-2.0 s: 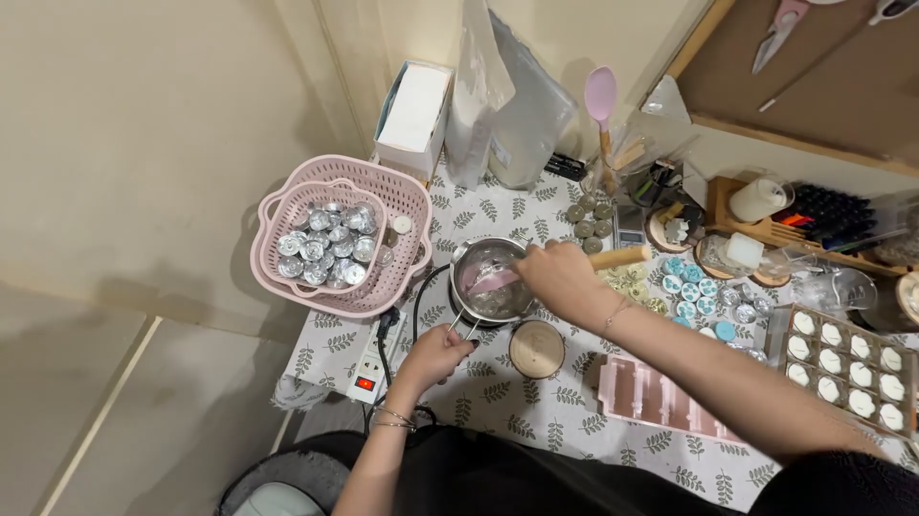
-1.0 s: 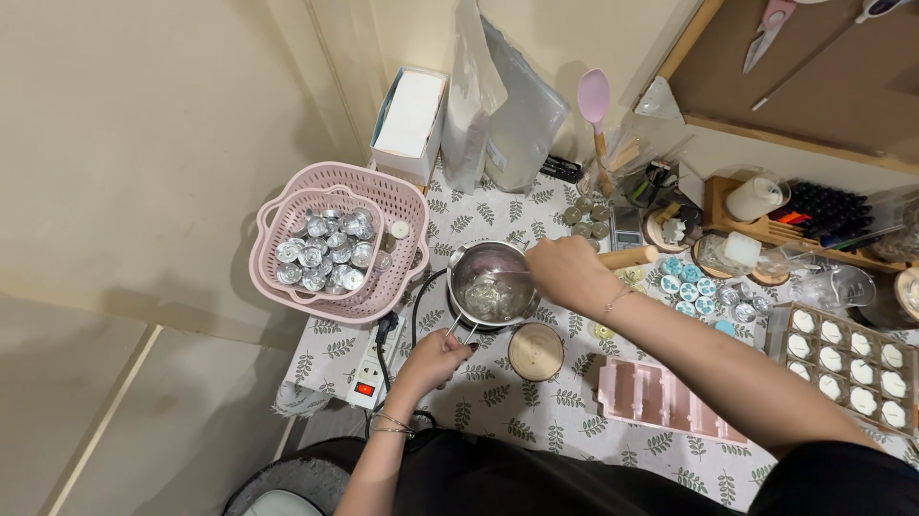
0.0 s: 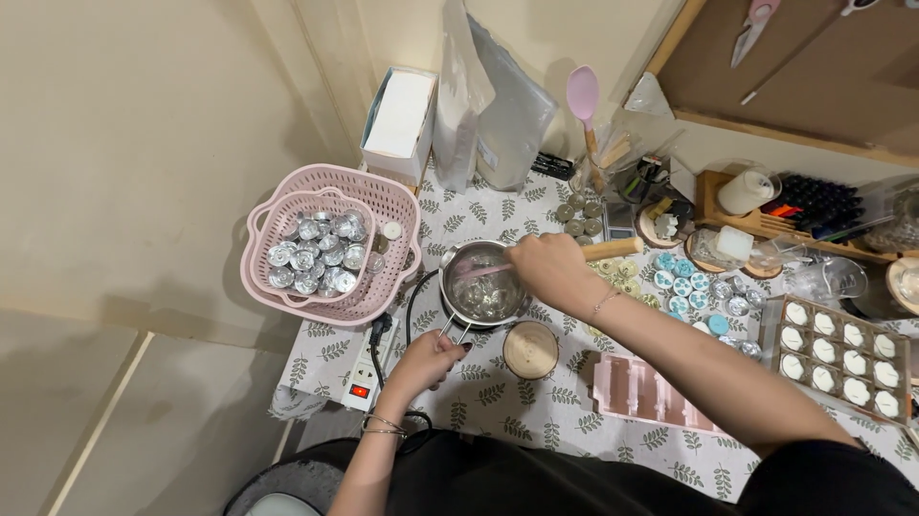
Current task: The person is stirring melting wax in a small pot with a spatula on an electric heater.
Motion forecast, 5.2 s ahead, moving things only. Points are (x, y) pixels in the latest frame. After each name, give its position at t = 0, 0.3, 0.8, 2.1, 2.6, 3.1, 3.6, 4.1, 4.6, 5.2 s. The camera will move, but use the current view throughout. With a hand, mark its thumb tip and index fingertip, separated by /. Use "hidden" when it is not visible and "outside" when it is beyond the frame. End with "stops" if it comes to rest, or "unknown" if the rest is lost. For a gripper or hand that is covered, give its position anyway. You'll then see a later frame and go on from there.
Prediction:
pink silicone spatula with wooden handle: (550, 259) (568, 257) (575, 271) (526, 253) (562, 254) (573, 261) (545, 266) (556, 255) (537, 265) (550, 257)
right hand: (527, 266)/(523, 264) (539, 263)/(532, 259) (541, 285)/(536, 279) (506, 271)/(503, 269) (537, 266)/(540, 264) (545, 271)/(542, 269) (520, 280)/(517, 278) (528, 280)/(521, 273) (519, 281)/(518, 281) (531, 275)/(534, 268)

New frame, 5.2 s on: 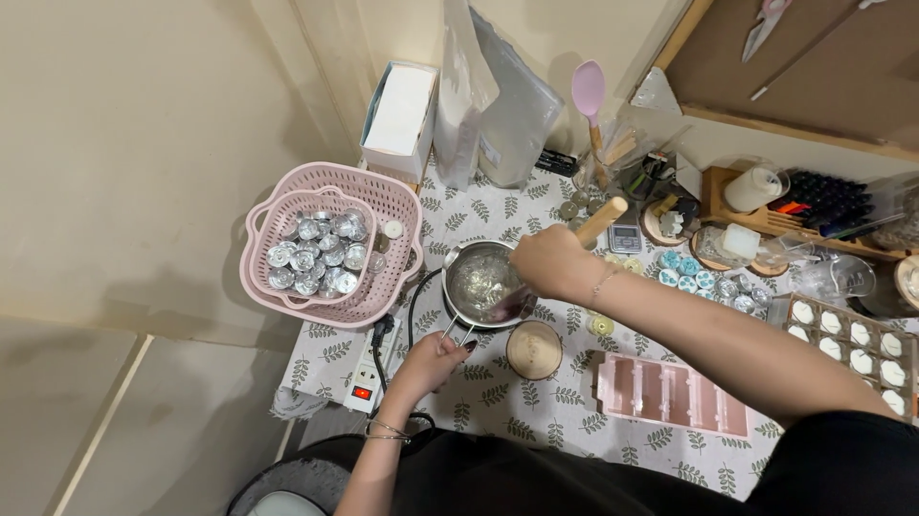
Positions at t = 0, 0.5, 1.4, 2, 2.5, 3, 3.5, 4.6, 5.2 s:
pink silicone spatula with wooden handle: (556, 259) (563, 266) (578, 258) (581, 326) (549, 281) (551, 285) (539, 296) (527, 288) (539, 269)
right hand: (537, 278)/(540, 270) (543, 279)/(542, 279) (551, 267)/(547, 265) (574, 338)/(560, 337) (528, 279)/(527, 292) (537, 286)/(530, 287) (516, 297)/(526, 302) (507, 284)/(515, 294) (518, 268)/(525, 281)

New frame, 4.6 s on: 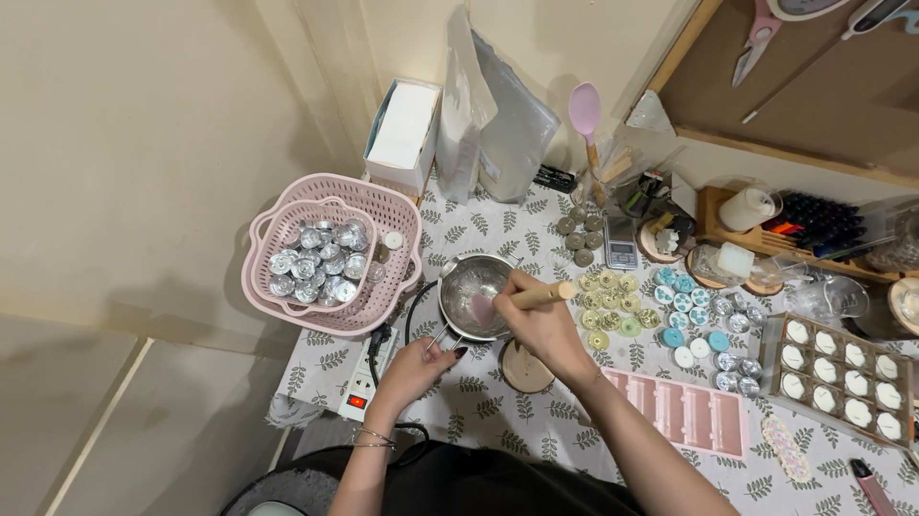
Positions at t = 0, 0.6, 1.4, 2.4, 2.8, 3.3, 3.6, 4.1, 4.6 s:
pink silicone spatula with wooden handle: (520, 301) (531, 282) (547, 288) (529, 266) (543, 288) (529, 281) (521, 282) (534, 278) (557, 287)
right hand: (500, 298)/(509, 307) (511, 282)/(518, 294) (531, 304)/(532, 302) (516, 276)/(514, 270) (525, 295)/(519, 291) (515, 289)/(515, 284) (506, 286)/(507, 284) (516, 282)/(515, 282) (532, 295)/(520, 292)

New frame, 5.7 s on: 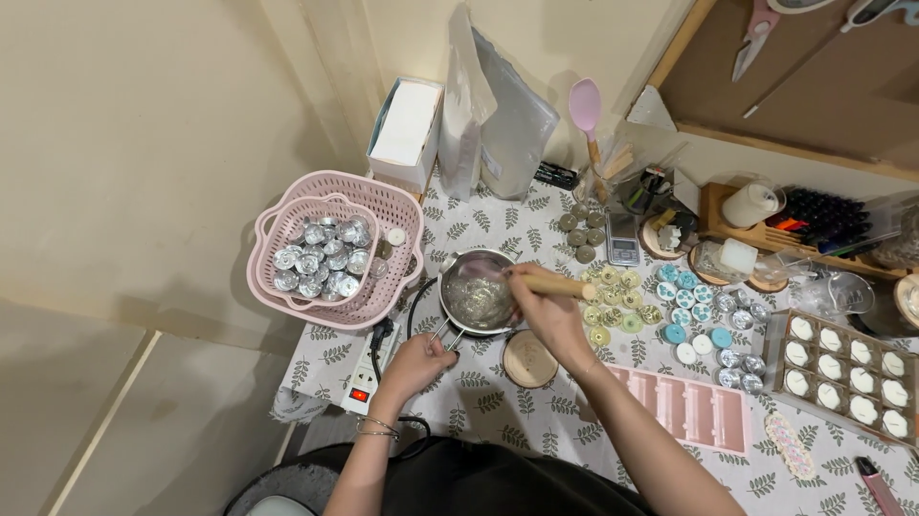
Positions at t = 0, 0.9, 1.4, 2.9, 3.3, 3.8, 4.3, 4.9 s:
pink silicone spatula with wooden handle: (527, 282) (538, 290) (530, 269) (530, 268) (522, 273) (528, 261) (529, 261) (538, 278)
right hand: (513, 280)/(505, 278) (528, 293)/(518, 304) (516, 269)/(503, 278) (514, 280)/(506, 285) (504, 281)/(500, 286) (509, 269)/(512, 268) (511, 267)/(514, 269) (520, 288)/(513, 289)

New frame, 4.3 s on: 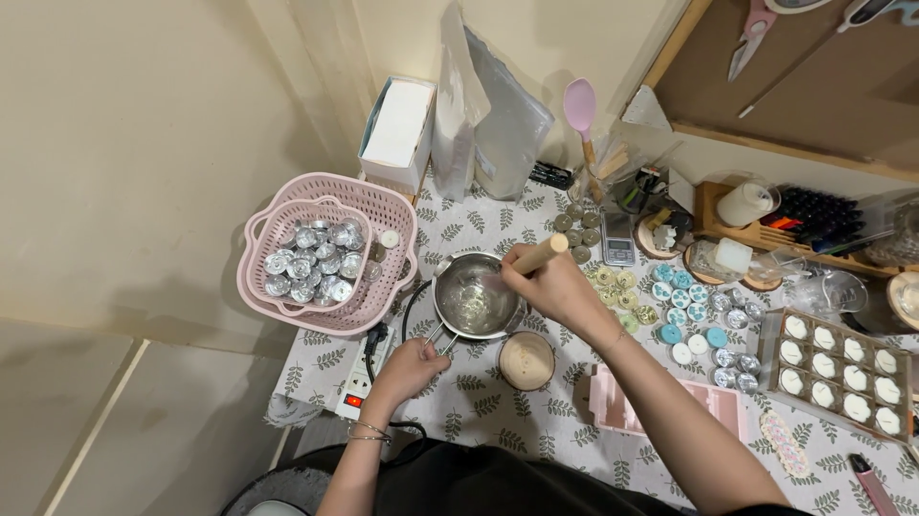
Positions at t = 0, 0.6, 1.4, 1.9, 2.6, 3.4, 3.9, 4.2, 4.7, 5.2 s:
pink silicone spatula with wooden handle: (524, 264) (533, 281) (551, 301) (547, 312) (549, 313) (504, 359) (465, 345) (465, 343) (466, 341) (448, 333)
left hand: (445, 361)/(429, 369) (445, 362)/(428, 369) (451, 362)/(434, 368) (451, 362)/(436, 369) (449, 364)/(433, 367) (520, 404)/(509, 326) (487, 365)/(486, 338) (482, 361)/(480, 331) (483, 352)/(485, 329) (458, 348)/(464, 323)
right hand: (506, 270)/(508, 272) (515, 291)/(508, 292) (529, 296)/(516, 296) (530, 310)/(516, 313) (533, 309)/(518, 306) (491, 355)/(483, 341) (545, 351)/(538, 343) (519, 349)/(511, 335) (512, 352)/(504, 339) (518, 348)/(512, 336)

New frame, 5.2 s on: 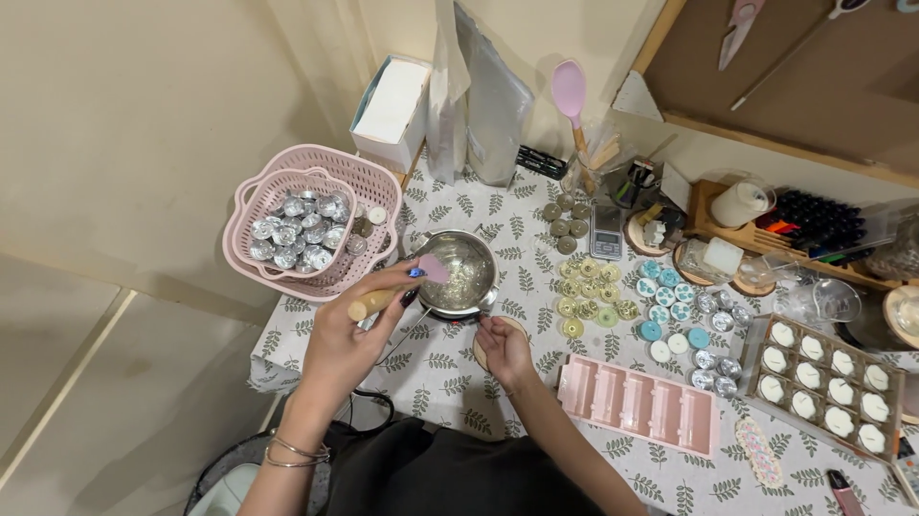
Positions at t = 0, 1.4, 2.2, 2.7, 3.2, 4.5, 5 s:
pink silicone spatula with wooden handle: (395, 287) (443, 291) (511, 257) (479, 268) (492, 250) (474, 237) (479, 243)
left hand: (404, 302)/(413, 279) (448, 314)/(468, 284) (417, 334)/(404, 329) stops
right hand: (495, 328)/(491, 317) (451, 323)/(460, 279) (484, 264)/(480, 259) (458, 278)/(451, 270) (472, 260)/(465, 254) (451, 258)/(443, 261) (454, 255)/(447, 258)

